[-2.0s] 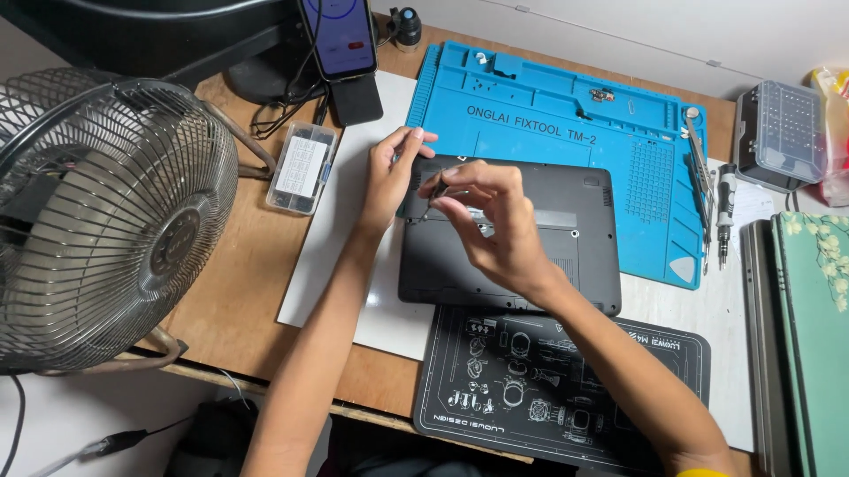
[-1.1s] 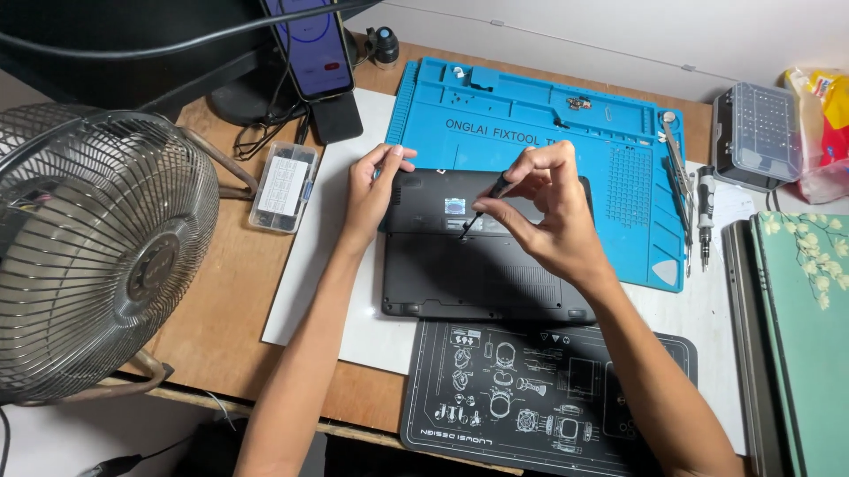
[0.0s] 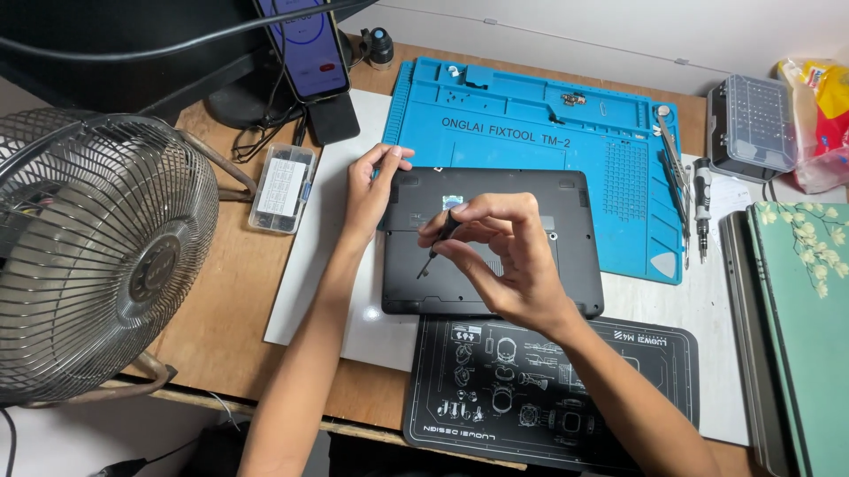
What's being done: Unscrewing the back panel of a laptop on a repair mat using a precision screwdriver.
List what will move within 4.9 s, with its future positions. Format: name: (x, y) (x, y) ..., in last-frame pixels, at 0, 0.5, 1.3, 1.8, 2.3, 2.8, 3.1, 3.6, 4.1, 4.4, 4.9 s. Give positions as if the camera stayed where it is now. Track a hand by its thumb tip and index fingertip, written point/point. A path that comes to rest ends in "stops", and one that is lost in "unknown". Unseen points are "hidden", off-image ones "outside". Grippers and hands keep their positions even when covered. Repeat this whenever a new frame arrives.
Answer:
black precision screwdriver: (442, 238) (451, 236) (399, 280) (395, 292) (389, 294) (386, 285) (372, 304) hidden hidden hidden (409, 264)
right hand: (443, 248)/(460, 208) (452, 246)/(474, 205) (398, 291)/(410, 271) (390, 302)/(410, 288) (372, 315)/(389, 293) (380, 304)/(384, 296) (372, 321)/(369, 315) (379, 315)/(375, 310) (379, 309)/(370, 304) (380, 301)/(366, 292) (414, 274)/(420, 249)

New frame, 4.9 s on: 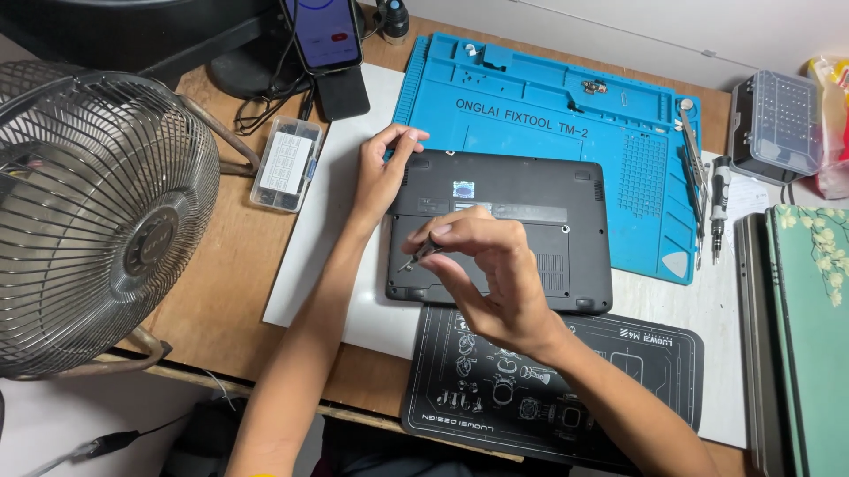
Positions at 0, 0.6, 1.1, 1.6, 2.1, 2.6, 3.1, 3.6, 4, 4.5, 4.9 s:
black precision screwdriver: (423, 250) (652, 197) (658, 211) (634, 199) (626, 194) stops
black laptop: (500, 231) (502, 230) (509, 230) (506, 230) (506, 231) (507, 230) (509, 231) (524, 232) stops
left hand: (415, 130)/(429, 134) (415, 131)/(430, 141) (416, 130)/(430, 139) (414, 133)/(429, 141) (414, 132)/(427, 141) (414, 132)/(427, 140) (414, 132)/(427, 140) (447, 133)/(463, 132) (566, 462)/(595, 463) outside outside
right hand: (427, 262)/(436, 235) (669, 194)/(735, 187) (672, 212)/(731, 206) (638, 196)/(691, 180) (649, 191)/(689, 177) (638, 198)/(693, 174) (646, 189)/(688, 172) (634, 199)/(673, 175) (645, 198)/(680, 180) (644, 195)/(686, 174) (644, 196)/(686, 174)

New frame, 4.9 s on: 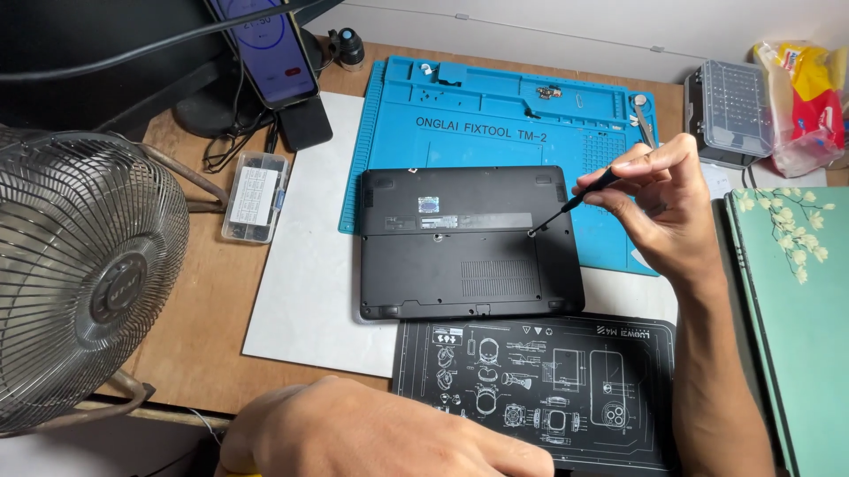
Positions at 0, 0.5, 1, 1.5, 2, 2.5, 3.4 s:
black precision screwdriver: (577, 200) (595, 189) (610, 196) (615, 192) (643, 170) (628, 191) (621, 193)
left hand: outside (493, 469)/(514, 472) (460, 163)/(439, 170) (416, 137)/(405, 152) stops
right hand: (595, 196)/(628, 173) (607, 185)/(648, 156) (619, 191)/(653, 161) (622, 192)/(659, 163) (657, 151)/(709, 121) (640, 193)/(689, 165) (637, 189)/(668, 162)

